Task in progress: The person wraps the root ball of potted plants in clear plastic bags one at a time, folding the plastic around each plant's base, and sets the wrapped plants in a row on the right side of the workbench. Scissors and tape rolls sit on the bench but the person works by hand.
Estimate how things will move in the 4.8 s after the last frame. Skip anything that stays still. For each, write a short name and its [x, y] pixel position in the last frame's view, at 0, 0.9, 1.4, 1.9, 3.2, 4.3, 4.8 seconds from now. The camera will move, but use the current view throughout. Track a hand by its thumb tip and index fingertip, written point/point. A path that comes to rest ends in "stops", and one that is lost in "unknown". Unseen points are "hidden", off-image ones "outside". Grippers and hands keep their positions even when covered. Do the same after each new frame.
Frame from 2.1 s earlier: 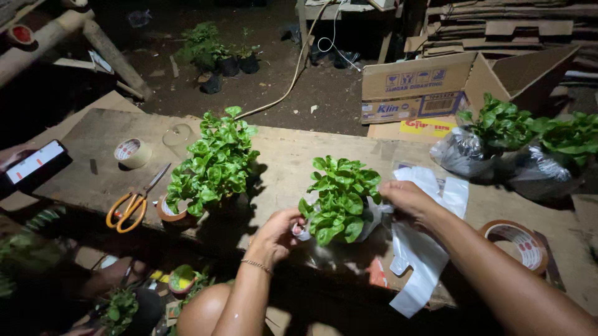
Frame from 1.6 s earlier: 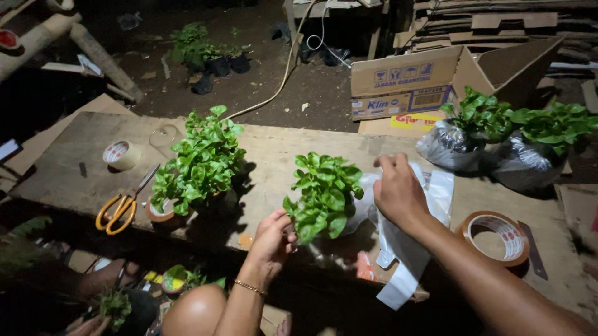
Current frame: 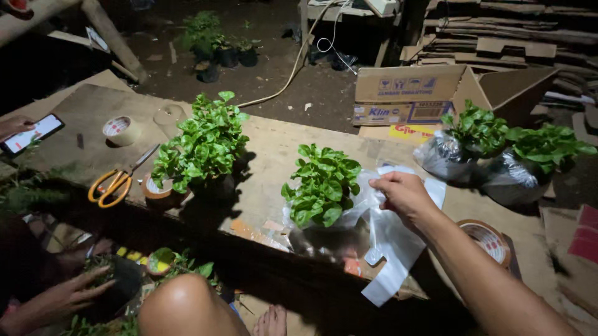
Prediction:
clear plastic bag: [346, 217] [357, 203] [347, 224] [342, 227] [341, 212] stops
left hand: outside [367, 232]/[365, 218] [280, 213]/[277, 208] [292, 210]/[296, 209] [281, 192]/[279, 195] [271, 182]/[267, 176] [274, 185]/[266, 187]
right hand: [371, 182]/[375, 187] [386, 184]/[378, 171] [374, 184]/[369, 176] [364, 192]/[359, 183] [363, 165]/[357, 165] [358, 183]/[358, 180] [358, 186]/[358, 185]

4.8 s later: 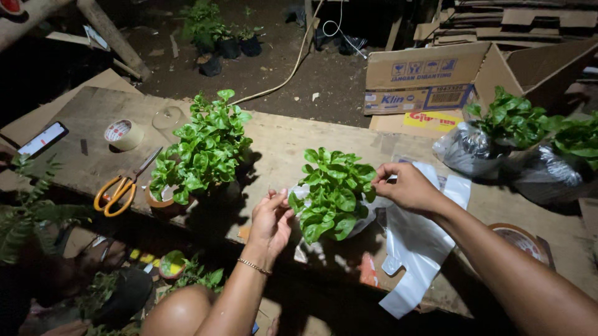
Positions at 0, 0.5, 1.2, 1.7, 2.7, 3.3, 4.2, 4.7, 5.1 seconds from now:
leafy green potted plant: [335, 194] [335, 194] [332, 192] [339, 184] [339, 176] [375, 209] [383, 205] [347, 202] [344, 198]
clear plastic bag: [358, 220] [358, 225] [353, 221] [362, 200] [358, 198] [344, 231] [348, 229] [343, 252] [342, 246]
left hand: [283, 192]/[275, 194] [297, 201]/[301, 201] [292, 212]/[295, 190] [304, 207]/[302, 183] [311, 190]/[309, 170] [341, 249]/[335, 240] [371, 243]/[370, 251] [311, 226]/[305, 213] [324, 230]/[310, 216]
right hand: [375, 189]/[376, 188] [376, 187]/[374, 178] [379, 207]/[376, 205] [381, 184]/[375, 183] [378, 190]/[381, 189] [378, 184]/[374, 198] [363, 179]/[357, 185] [377, 190]/[381, 205] [371, 223]/[366, 223]

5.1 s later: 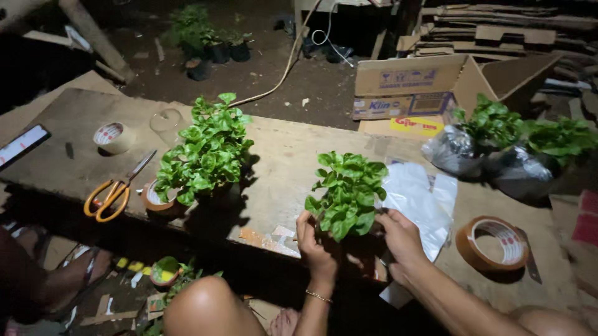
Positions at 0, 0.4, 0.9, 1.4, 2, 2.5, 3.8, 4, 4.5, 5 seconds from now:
leafy green potted plant: [348, 196] [351, 201] [355, 198] [359, 199] [362, 207] [352, 190] [349, 193] [350, 194] [354, 199] [361, 202]
clear plastic bag: [349, 241] [350, 249] [351, 243] [357, 247] [369, 248] [342, 232] [344, 237] [346, 239] [353, 245] [367, 251]
left hand: [332, 226]/[318, 213] [341, 234]/[330, 221] [362, 239]/[339, 221] [348, 231]/[345, 221] [341, 205]/[341, 195] [355, 168]/[360, 160] [320, 201]/[324, 199] [315, 211]/[316, 197] [345, 233]/[328, 216] [355, 227]/[342, 223]
right hand: [376, 219]/[370, 219] [367, 247]/[366, 235] [367, 253]/[366, 235] [383, 243]/[379, 241] [379, 193]/[374, 199] [370, 194]/[365, 176] [375, 207]/[368, 186] [376, 207]/[370, 186] [381, 219]/[381, 212] [376, 227]/[383, 225]

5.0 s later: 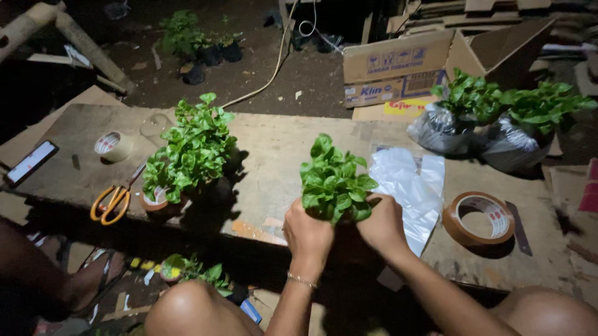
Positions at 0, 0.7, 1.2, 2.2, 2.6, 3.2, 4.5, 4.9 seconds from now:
leafy green potted plant: [336, 184] [327, 186] [322, 178] [320, 160] [319, 155] [320, 163] [325, 159] [325, 161]
clear plastic bag: [344, 231] [335, 229] [331, 221] [324, 199] [325, 194] [331, 199] [331, 195] [330, 200]
left hand: [329, 208]/[318, 205] [332, 206]/[325, 201] [312, 207]/[321, 201] [324, 201]/[319, 196] [319, 194]/[315, 183] [320, 194]/[318, 191] [319, 188]/[319, 192] [322, 184]/[322, 187]
right hand: [352, 207]/[361, 204] [353, 206]/[354, 203] [342, 202]/[346, 198] [329, 184]/[327, 186] [331, 186]/[330, 191] [337, 190]/[336, 185] [347, 205]/[342, 193] [345, 195]/[344, 180]

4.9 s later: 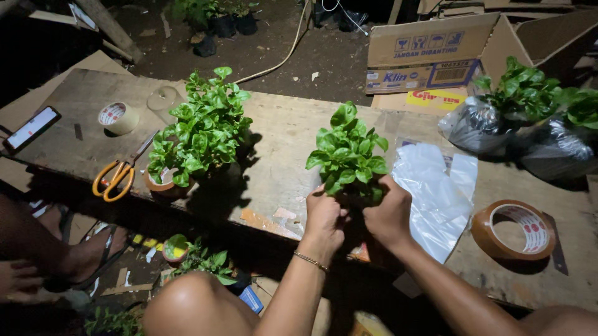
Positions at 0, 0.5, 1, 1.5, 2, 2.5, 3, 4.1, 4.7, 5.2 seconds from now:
leafy green potted plant: [348, 156] [349, 153] [346, 154] [348, 155] [343, 159] [340, 154] [340, 154] [400, 73] [469, 87] [470, 90]
clear plastic bag: [351, 201] [351, 198] [352, 201] [349, 201] [353, 207] [347, 196] [335, 194] [391, 107] [447, 117] [447, 127]
plastic-wrapped leafy plant: [497, 109] [497, 109] [497, 109] [497, 109] [497, 109] [497, 109] [497, 109] [497, 109] [513, 113] [516, 115]
plastic-wrapped leafy plant: [563, 135] [563, 135] [563, 135] [563, 135] [563, 135] [563, 135] [563, 135] [563, 135] [573, 129] [580, 129]
left hand: [343, 181]/[344, 185] [342, 180]/[348, 185] [337, 176]/[341, 179] [339, 191]/[336, 193] [343, 184]/[331, 188] [328, 187]/[320, 186] [295, 209]/[281, 183] [388, 121]/[383, 79] [443, 136]/[454, 95] [434, 145]/[426, 88]
right hand: [367, 196]/[368, 179] [359, 198]/[359, 185] [361, 203]/[358, 187] [359, 197]/[355, 181] [363, 191]/[365, 177] [375, 171]/[376, 164] [380, 172]/[377, 156] [552, 170]/[559, 154] [536, 155]/[587, 142] [550, 161]/outside

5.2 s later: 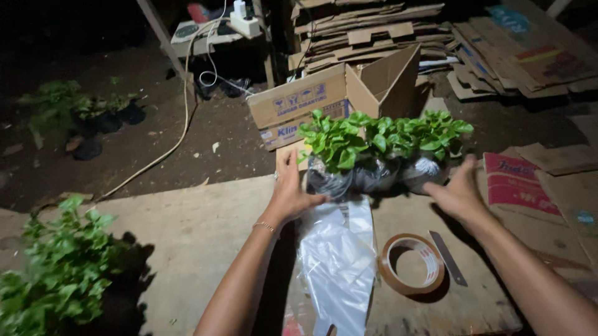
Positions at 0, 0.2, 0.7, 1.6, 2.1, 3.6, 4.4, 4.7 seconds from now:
pack of plastic bags: [337, 259] [337, 259] [264, 286] [225, 259] [230, 255] [206, 269] [200, 276] [210, 276]
clear plastic bag: hidden hidden hidden hidden hidden [267, 275] [278, 265] [392, 177]
left hand: [326, 202]/[299, 152] [297, 228]/[286, 191] [278, 333]/[254, 286] [243, 302]/[216, 272] [256, 305]/[253, 297] [173, 312]/[178, 304] [217, 325]/[220, 293] [245, 312]/[223, 285]
right hand: [424, 181]/[471, 147] [448, 187]/[464, 179] [323, 265]/[314, 258] [271, 285]/[277, 281] [282, 268]/[281, 263] [301, 246]/[306, 228] [304, 216]/[298, 211] [450, 155]/[448, 146]

